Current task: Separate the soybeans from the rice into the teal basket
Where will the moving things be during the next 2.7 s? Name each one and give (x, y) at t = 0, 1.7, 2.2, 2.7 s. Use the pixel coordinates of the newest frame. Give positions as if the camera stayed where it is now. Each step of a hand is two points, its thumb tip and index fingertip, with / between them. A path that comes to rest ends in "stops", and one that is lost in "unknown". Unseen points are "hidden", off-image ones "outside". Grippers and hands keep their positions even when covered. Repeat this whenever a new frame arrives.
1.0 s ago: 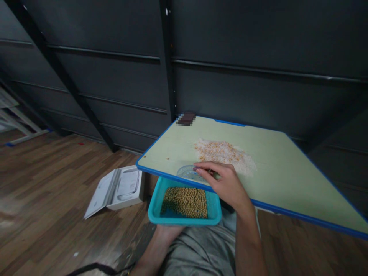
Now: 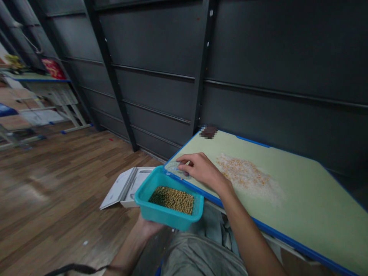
teal plastic basket: (170, 199) (215, 227) (197, 218) (178, 209)
clear plastic protractor: (177, 169) (243, 178) (233, 175) (212, 171)
left hand: (165, 191)/(172, 182) (217, 229)/(223, 226) unknown
right hand: (179, 167)/(173, 162) (252, 181)/(247, 174) (238, 176)/(233, 170) (217, 173)/(213, 167)

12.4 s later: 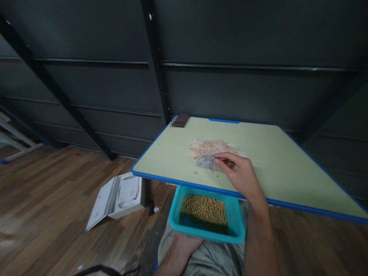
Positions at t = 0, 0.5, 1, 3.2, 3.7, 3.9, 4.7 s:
clear plastic protractor: (209, 163) (204, 166) (196, 170) (223, 153) (225, 154) (224, 155) (222, 157)
right hand: (217, 161)/(212, 158) (211, 165)/(206, 162) (203, 170)/(198, 167) (234, 151)/(229, 148) (234, 152)/(228, 149) (232, 154)/(226, 150) (230, 154)/(223, 151)

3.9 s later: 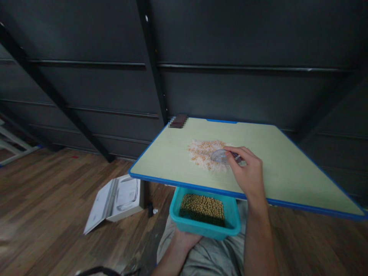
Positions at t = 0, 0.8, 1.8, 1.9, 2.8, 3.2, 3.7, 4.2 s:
clear plastic protractor: (222, 156) (220, 158) (209, 162) (208, 162) (205, 167) (203, 169) (202, 173) (200, 178)
right hand: (230, 154)/(224, 151) (228, 155)/(221, 152) (217, 160)/(213, 157) (216, 160)/(212, 157) (212, 163)/(207, 162) (210, 165)/(206, 163) (210, 169)/(204, 168) (208, 176)/(202, 170)

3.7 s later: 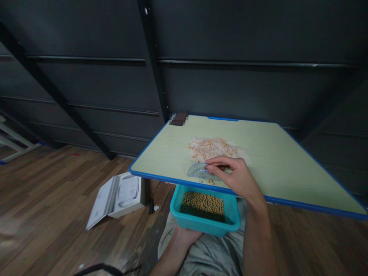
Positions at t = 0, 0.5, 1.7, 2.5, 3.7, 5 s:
clear plastic protractor: (202, 171) (200, 176) (216, 151) (213, 154) (208, 163) (203, 172)
left hand: (193, 198)/(200, 193) (196, 196)/(205, 189) (190, 199)/(198, 193) (190, 199)/(199, 194) (193, 197)/(202, 192) (198, 198)/(203, 186)
right hand: (210, 167)/(204, 165) (208, 174)/(202, 168) (224, 153)/(219, 148) (222, 155)/(216, 150) (215, 161)/(209, 158) (211, 170)/(206, 166)

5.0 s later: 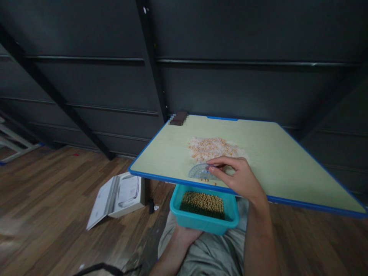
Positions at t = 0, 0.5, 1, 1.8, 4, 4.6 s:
clear plastic protractor: (203, 172) (202, 175) (201, 174) (213, 159) (215, 166) (215, 157)
right hand: (211, 169)/(206, 166) (210, 172)/(205, 169) (209, 173)/(205, 169) (221, 159)/(218, 155) (225, 172)/(222, 172) (224, 162)/(221, 163)

